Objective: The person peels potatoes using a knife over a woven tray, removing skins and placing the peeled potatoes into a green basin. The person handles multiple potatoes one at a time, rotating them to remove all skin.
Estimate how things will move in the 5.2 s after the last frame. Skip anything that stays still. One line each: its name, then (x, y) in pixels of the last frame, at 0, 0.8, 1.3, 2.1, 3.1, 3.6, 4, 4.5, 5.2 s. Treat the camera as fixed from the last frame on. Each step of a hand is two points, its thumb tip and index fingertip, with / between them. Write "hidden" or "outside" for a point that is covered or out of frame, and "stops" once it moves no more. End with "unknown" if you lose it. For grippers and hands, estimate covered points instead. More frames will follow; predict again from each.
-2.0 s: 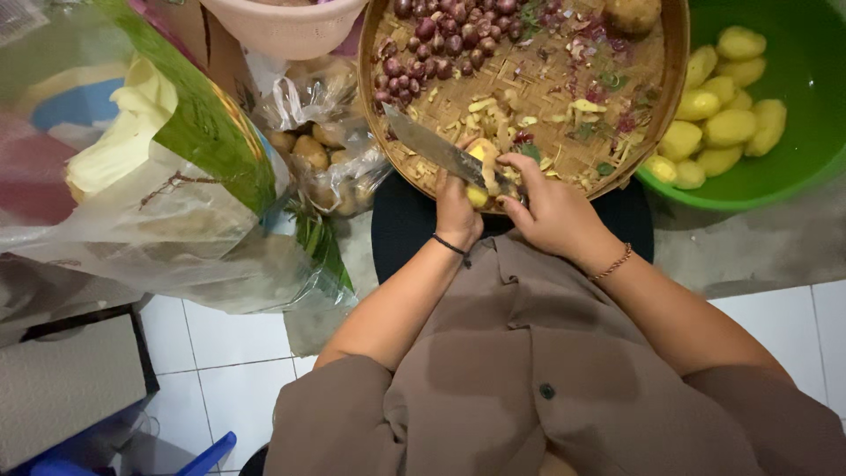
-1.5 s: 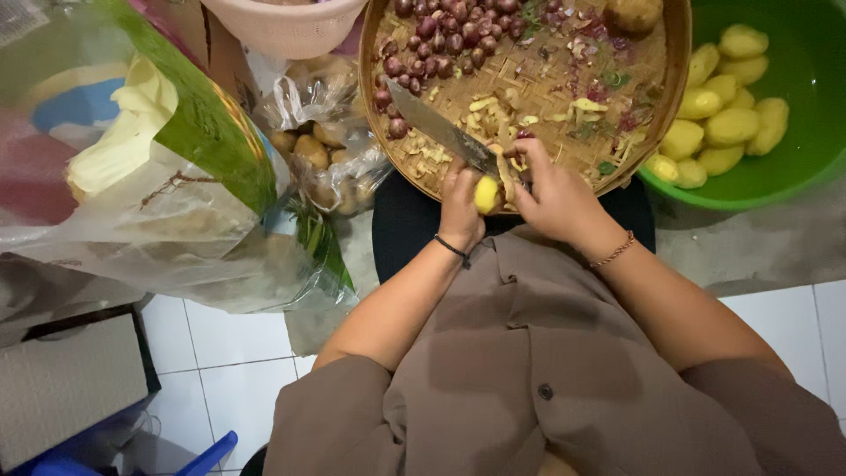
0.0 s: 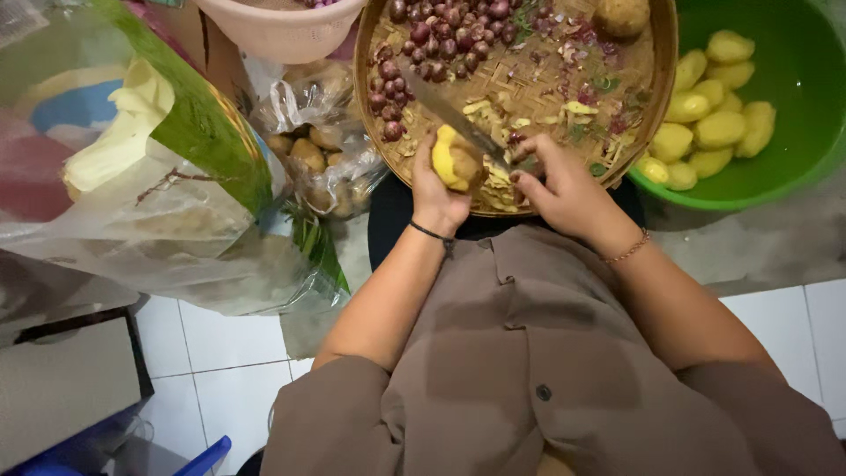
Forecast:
large steel kitchen knife: (465, 126) (445, 156) (451, 144) (447, 155) (451, 160) (453, 151) (458, 140) (465, 133) (488, 111)
partly peeled potato: (456, 159) (475, 139) (484, 148) (484, 149) (491, 152) (491, 160) (492, 167) (491, 172) (496, 180)
left hand: (430, 130)/(455, 124) (446, 120)/(469, 123) (453, 140)/(463, 136) (459, 136)/(480, 133) (469, 140)/(486, 131) (467, 144)/(485, 135) (469, 147)/(489, 139) (469, 148)/(488, 144) (477, 157)/(499, 155)
right hand: (517, 176)/(518, 156) (505, 204)/(503, 152) (507, 198)/(513, 152) (507, 201)/(511, 162) (511, 203)/(512, 158) (515, 199)/(514, 155) (513, 189)/(519, 148) (521, 186)/(521, 132) (529, 157)/(526, 121)

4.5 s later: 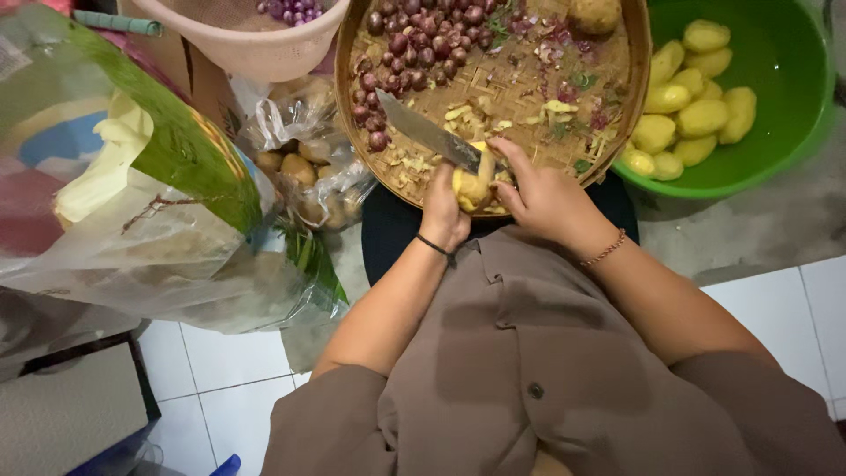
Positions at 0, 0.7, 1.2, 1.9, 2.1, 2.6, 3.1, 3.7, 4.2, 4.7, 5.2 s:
large steel kitchen knife: (442, 141) (462, 119) (481, 139) (426, 172) (428, 171) (428, 163) (432, 165) (427, 164) (430, 165) (433, 151) (435, 152)
partly peeled potato: (473, 177) (478, 185) (452, 171) (454, 163) (456, 163) (464, 166) (465, 162) (462, 160) (467, 165) (469, 165) (474, 175)
left hand: (450, 155)/(468, 151) (458, 163)/(479, 161) (427, 153)/(441, 143) (433, 145)/(448, 146) (436, 141)/(458, 145) (448, 151)/(457, 149) (446, 151)/(456, 140) (448, 157)/(457, 137) (450, 158)/(460, 144) (444, 156)/(456, 138) (449, 156)/(466, 141)
right hand: (500, 189)/(496, 137) (506, 160)/(499, 126) (509, 178)/(492, 147) (484, 212)/(474, 166) (485, 210)/(476, 164) (484, 202)/(481, 167) (487, 204)/(483, 169) (482, 205)/(482, 169) (485, 205)/(481, 168) (482, 195)/(486, 159) (490, 196)/(492, 156)

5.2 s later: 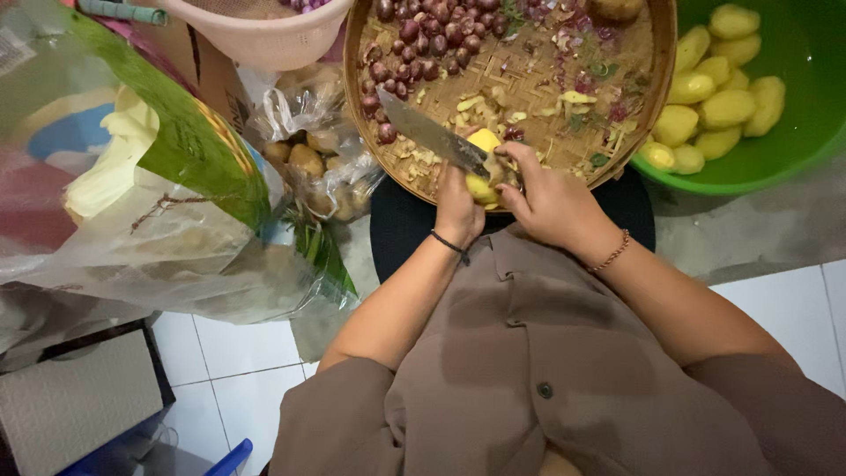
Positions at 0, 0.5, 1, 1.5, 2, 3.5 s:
large steel kitchen knife: (444, 143) (494, 100) (480, 118) (461, 151) (423, 184) (431, 178)
partly peeled potato: (484, 167) (479, 162) (485, 161) (490, 168) (456, 148) (475, 162)
left hand: (458, 147)/(476, 131) (460, 145)/(476, 135) (471, 144)/(479, 139) (466, 148)/(478, 141) (426, 132)/(458, 124) (454, 149)/(458, 148)
right hand: (501, 189)/(504, 147) (531, 168)/(536, 112) (512, 181)/(519, 116) (504, 197)/(503, 133) (483, 210)/(472, 160) (486, 207)/(490, 172)

